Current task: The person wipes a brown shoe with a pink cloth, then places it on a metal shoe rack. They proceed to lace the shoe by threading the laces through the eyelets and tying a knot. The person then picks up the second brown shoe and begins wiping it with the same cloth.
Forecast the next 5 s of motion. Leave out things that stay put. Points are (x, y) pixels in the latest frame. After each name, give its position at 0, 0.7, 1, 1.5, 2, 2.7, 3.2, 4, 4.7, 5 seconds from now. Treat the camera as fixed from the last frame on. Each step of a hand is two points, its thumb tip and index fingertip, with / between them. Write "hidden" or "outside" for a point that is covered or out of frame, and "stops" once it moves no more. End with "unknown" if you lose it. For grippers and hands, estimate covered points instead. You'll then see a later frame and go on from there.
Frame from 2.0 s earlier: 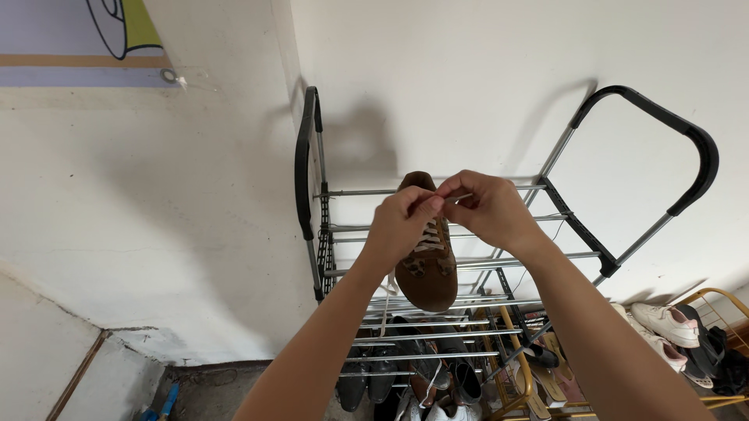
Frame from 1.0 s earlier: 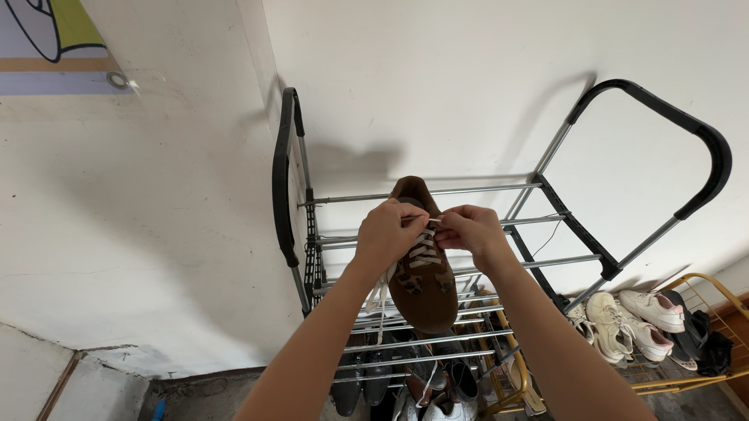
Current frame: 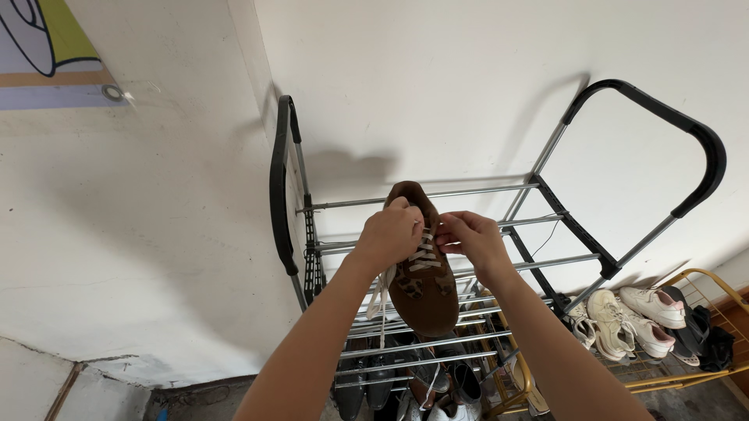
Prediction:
brown sneaker: (423, 260) (419, 259) (420, 257) (421, 264) (415, 253) (415, 253) (418, 257) (423, 258) (409, 251) (409, 251)
white shoelace: (423, 250) (421, 250) (428, 249) (426, 255) (421, 241) (409, 237) (418, 243) (428, 247) (451, 240) (471, 241)
left hand: (419, 223)/(417, 227) (420, 224)/(422, 221) (425, 211)/(420, 227) (398, 217)/(402, 207) (380, 241)/(383, 236) (382, 237)/(376, 239) (406, 225)/(415, 222) (424, 231)/(422, 218) (448, 226)/(455, 218) (464, 229)/(465, 229)
right hand: (446, 220)/(439, 221) (432, 235)/(432, 225) (458, 222)/(452, 226) (498, 230)/(519, 212) (511, 194)/(506, 193) (486, 208)/(484, 205) (434, 230)/(437, 222) (459, 230)/(443, 228) (454, 230)/(446, 220) (484, 221)/(479, 212)

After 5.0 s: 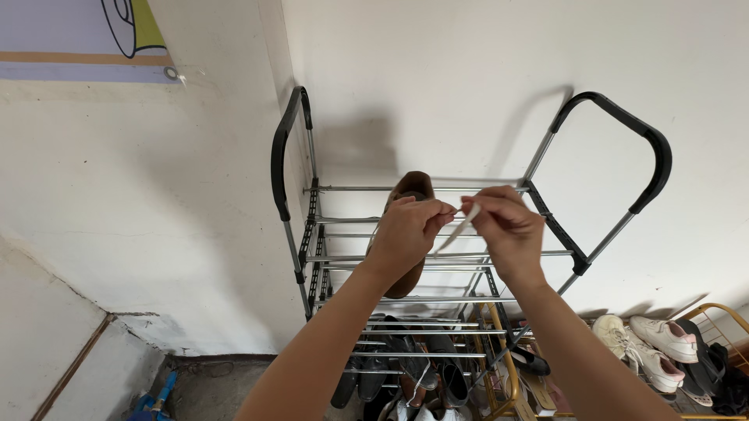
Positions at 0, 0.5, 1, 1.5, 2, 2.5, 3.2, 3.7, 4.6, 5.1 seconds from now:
brown sneaker: (404, 235) (404, 235) (404, 235) (404, 239) (410, 234) (412, 236) (414, 240) (417, 246) (419, 246) (423, 249)
white shoelace: (456, 227) (446, 216) (434, 230) (406, 236) (412, 228) (408, 223) (413, 231) (416, 238) stops
left hand: (450, 214)/(451, 216) (408, 234)/(407, 234) (431, 212)/(444, 201) (407, 231)/(407, 238) (412, 224)/(409, 221) (397, 189)/(399, 194) (390, 208)/(389, 204) (389, 208)/(391, 207) (399, 209)/(406, 198) (403, 203)/(401, 196)
right hand: (470, 211)/(466, 203) (547, 177)/(530, 178) (442, 222)/(434, 219) (412, 220)/(434, 208) (421, 200)/(419, 198) (445, 188)/(440, 181) (407, 212)/(408, 210) (410, 212)/(411, 212) (416, 214)/(415, 214) (412, 215)/(409, 216)

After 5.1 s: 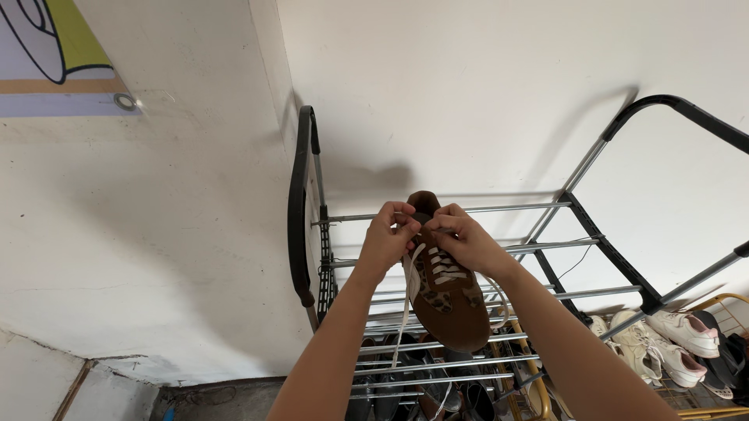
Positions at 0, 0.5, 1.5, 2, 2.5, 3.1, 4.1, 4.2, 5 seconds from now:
brown sneaker: (445, 271) (440, 269) (420, 255) (425, 250) (421, 256) (419, 255) (427, 278) stops
white shoelace: (442, 262) (439, 260) (418, 243) (425, 240) (420, 242) (404, 236) (464, 286) (467, 275) (488, 251)
left hand: (418, 222)/(414, 214) (417, 226)/(409, 229) (392, 217)/(388, 226) (385, 217)/(366, 208) (387, 218)/(383, 222) (396, 240)/(390, 242) (444, 275)/(446, 248) (440, 273)/(445, 260) (483, 263)/(473, 236)
right hand: (430, 236)/(425, 236) (429, 229)/(426, 230) (431, 211)/(421, 204) (438, 202)/(428, 205) (428, 215)/(426, 215) (414, 255)/(408, 243) (463, 269)/(452, 246) (478, 270)/(469, 247) (479, 257)/(479, 274)

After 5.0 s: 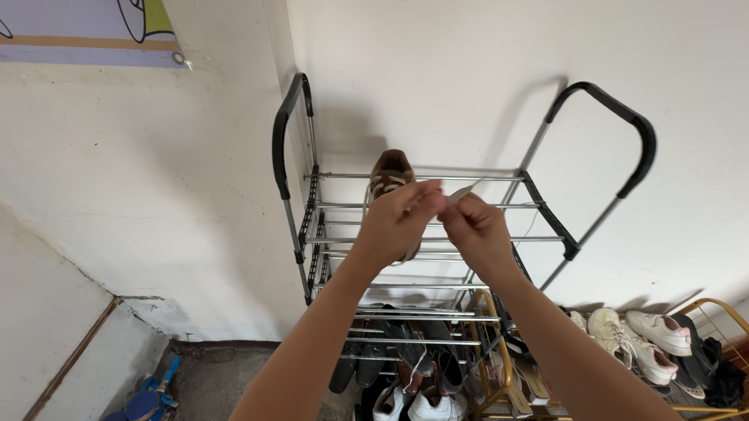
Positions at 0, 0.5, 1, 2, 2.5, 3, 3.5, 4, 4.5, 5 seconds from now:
brown sneaker: (392, 203) (392, 203) (404, 208) (408, 212) (404, 202) (404, 208) (404, 205) (404, 207) (395, 218) (395, 218)
white shoelace: (448, 200) (408, 201) (416, 216) (416, 219) (416, 209) (411, 209) (412, 207) (410, 207) (411, 211) (406, 196)
left hand: (440, 205)/(437, 188) (401, 166)/(399, 168) (415, 186)/(413, 189) (419, 189)/(417, 194) (405, 163)/(402, 183) (389, 189)/(400, 184) (387, 176)/(391, 173) (388, 181)/(385, 191) (385, 179)/(381, 191) (387, 190)/(381, 204)
right hand: (441, 206)/(441, 223) (434, 180)/(437, 186) (428, 188)/(433, 200) (430, 198)/(428, 197) (567, 171)/(558, 167) (431, 196)/(434, 191) (475, 188)/(482, 172) (425, 190)/(430, 191) (437, 195)/(435, 200) (462, 191)/(455, 186)

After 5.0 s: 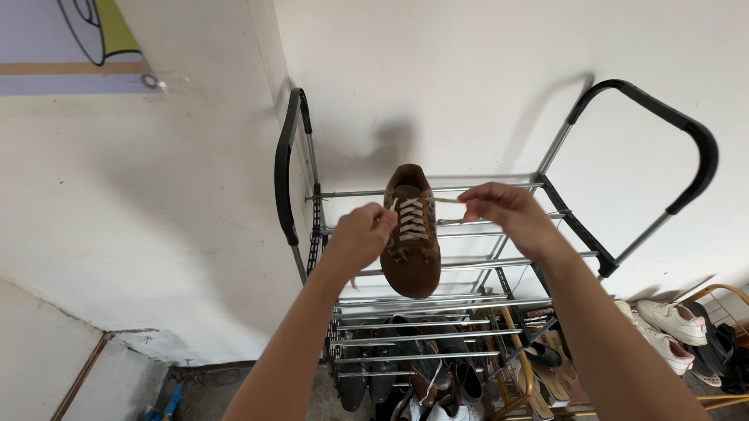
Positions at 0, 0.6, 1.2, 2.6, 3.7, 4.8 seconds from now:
white shoelace: (412, 218) (404, 242) (395, 241) (416, 234) (405, 229) (425, 242)
left hand: (393, 214)/(387, 227) (406, 273)/(403, 271) (446, 332)/(429, 331) (406, 208)/(401, 171) (382, 206)/(355, 165) (431, 243)/(433, 228)
right hand: (470, 207)/(462, 202) (483, 245)/(452, 214) (490, 188)/(475, 184) (473, 220)/(464, 218) (452, 223)/(436, 222) (447, 231)/(438, 229)

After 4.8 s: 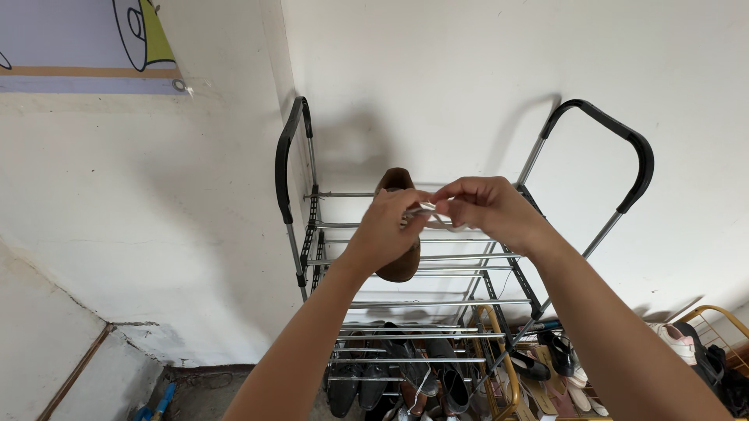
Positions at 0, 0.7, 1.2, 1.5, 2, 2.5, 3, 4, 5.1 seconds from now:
white shoelace: (424, 213) (405, 211) (416, 218) (418, 218) (422, 216) (431, 227) (413, 210) (419, 218) (415, 221)
left hand: (429, 213)/(431, 201) (375, 176)/(385, 176) (441, 165)/(457, 153) (438, 175)/(440, 179) (424, 169)/(444, 185) (433, 178)/(444, 187) (342, 185)/(332, 172) (396, 193)/(394, 196) (388, 201)/(388, 206)
right hand: (443, 203)/(436, 203) (500, 174)/(485, 176) (434, 218)/(420, 211) (454, 216)/(436, 208) (452, 203)/(433, 190) (442, 217)/(423, 206) (514, 193)/(506, 188) (434, 212)/(442, 212) (437, 210)/(440, 209)

